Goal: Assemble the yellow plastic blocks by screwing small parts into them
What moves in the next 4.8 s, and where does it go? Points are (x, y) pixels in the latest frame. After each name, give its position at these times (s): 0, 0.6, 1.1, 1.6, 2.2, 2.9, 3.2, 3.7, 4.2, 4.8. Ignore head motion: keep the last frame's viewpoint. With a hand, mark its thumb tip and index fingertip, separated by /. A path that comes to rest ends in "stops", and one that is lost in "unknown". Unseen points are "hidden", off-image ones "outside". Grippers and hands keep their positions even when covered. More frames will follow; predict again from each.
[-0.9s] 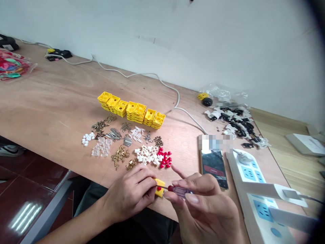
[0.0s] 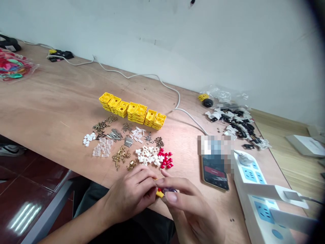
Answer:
small screwdriver with red and clear handle: (168, 191) (166, 193) (168, 188) (169, 195) (170, 196) (174, 196) (171, 191) (172, 194) (203, 208) (203, 191)
left hand: (157, 187)/(162, 186) (158, 188)/(162, 186) (160, 190)/(162, 189) (163, 201)/(164, 189) (160, 196)/(162, 189) (159, 198)/(159, 194) (159, 199)/(156, 195) (159, 197)/(162, 189) (159, 202)/(164, 192) (167, 195)/(178, 195)
right hand: (165, 197)/(163, 199) (166, 195)/(165, 193) (174, 195)/(173, 187) (167, 194)/(178, 199) (166, 195)/(178, 201) (174, 197)/(182, 203) (172, 193)/(183, 194) (177, 196)/(185, 202) (208, 208)/(219, 213) (195, 197)/(201, 183)

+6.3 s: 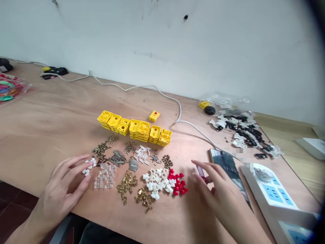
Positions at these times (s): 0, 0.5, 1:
small screwdriver with red and clear handle: (202, 174) (189, 159) (191, 165)
left hand: (86, 174)/(94, 162) (87, 176)/(92, 170) (100, 199)/(85, 211)
right hand: (196, 173)/(192, 162) (190, 160)/(190, 157) (157, 219)/(161, 221)

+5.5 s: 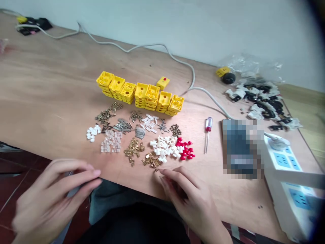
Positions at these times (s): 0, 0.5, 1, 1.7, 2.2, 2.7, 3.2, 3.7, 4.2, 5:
small clear plastic holder: hidden hidden hidden (121, 153) (124, 163) (150, 179) (157, 185) (155, 187) (155, 188) (158, 189)
small brass contact: (157, 170) (156, 169) (156, 170) (156, 171) (157, 171) (165, 175) (168, 175) (161, 178) hidden hidden
right hand: (165, 179)/(160, 173) (160, 173)/(158, 170) (163, 174)/(158, 175) (162, 174)/(156, 174) (163, 176)/(157, 176) (168, 182)/(168, 184) (171, 176)/(164, 163) (169, 178)/(162, 178) (157, 197)/(164, 194) (161, 190)/(158, 188)

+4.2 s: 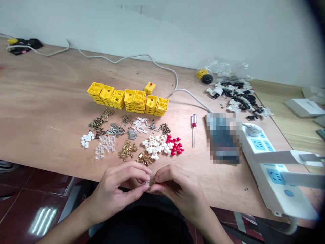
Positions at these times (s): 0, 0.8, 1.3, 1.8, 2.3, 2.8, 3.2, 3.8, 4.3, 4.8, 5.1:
small clear plastic holder: (148, 183) (151, 184) (149, 178) (148, 175) (149, 179) (149, 180) (149, 181) (149, 182) (148, 183) (150, 189) (151, 188)
small brass contact: hidden hidden (153, 177) (153, 173) (152, 177) (152, 178) (152, 178) (151, 181) (151, 182) (154, 187) (154, 186)
left hand: (145, 187)/(149, 182) (147, 187)/(153, 184) (146, 183)/(151, 179) (145, 179)/(151, 172) (146, 181)/(151, 173) (146, 183)/(153, 175) (146, 184)/(152, 177) (147, 185)/(153, 177) (145, 188)/(152, 179) (148, 193)/(149, 191) (149, 192)/(147, 189)
right hand: (151, 192)/(157, 187) (154, 184)/(150, 182) (158, 177)/(152, 177) (159, 175)/(154, 175) (158, 178)/(154, 180) (158, 179)/(154, 181) (158, 177)/(154, 180) (157, 179)/(152, 183) (159, 179)/(151, 186) (157, 187)/(155, 188) (160, 186)/(156, 187)

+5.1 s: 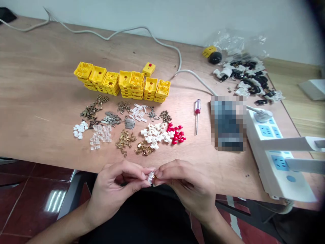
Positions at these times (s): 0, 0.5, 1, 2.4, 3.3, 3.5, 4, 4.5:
small clear plastic holder: (151, 178) (149, 175) (149, 174) (151, 175) (158, 187) (157, 188) (117, 174) (118, 164)
small brass contact: (154, 176) (152, 172) (153, 170) (154, 173) (161, 181) (159, 183) (120, 169) hidden
left hand: (148, 182)/(146, 180) (149, 179)/(147, 175) (146, 176)/(148, 176) (151, 181)/(150, 174) (157, 193)/(156, 189) (156, 195)/(155, 189) (121, 182)/(115, 176) (122, 167)/(119, 166)
right hand: (160, 176)/(156, 178) (156, 172)/(155, 173) (157, 174)/(156, 174) (157, 174)/(157, 174) (157, 178)/(165, 177) (155, 181)/(167, 179) (137, 146)/(137, 142) (134, 138)/(132, 141)

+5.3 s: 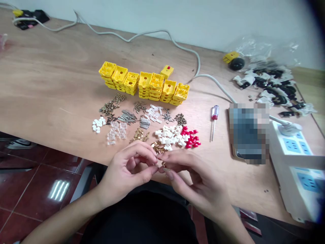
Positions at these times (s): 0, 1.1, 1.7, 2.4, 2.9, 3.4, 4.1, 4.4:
small clear plastic holder: (158, 164) (171, 167) (173, 169) (173, 166) (175, 168) (177, 170) (178, 173) (178, 174)
small brass contact: hidden (173, 161) (174, 163) (174, 161) (176, 162) (179, 165) (180, 168) (181, 168)
small brass contact: (164, 165) (182, 168) (185, 175) (178, 169) (179, 173) stops
left hand: (159, 169)/(158, 166) (174, 175)/(171, 170) (175, 176)/(172, 170) (175, 172)/(171, 167) (176, 174)/(172, 168) (179, 176)/(178, 171) (180, 180)/(182, 174) (179, 181)/(182, 174)
right hand: (169, 173)/(163, 166) (188, 173)/(184, 174) (185, 177)/(186, 175) (180, 175)/(179, 173) (180, 182)/(180, 179) (184, 176)/(180, 173) (182, 181)/(183, 179) (184, 183)/(183, 181)

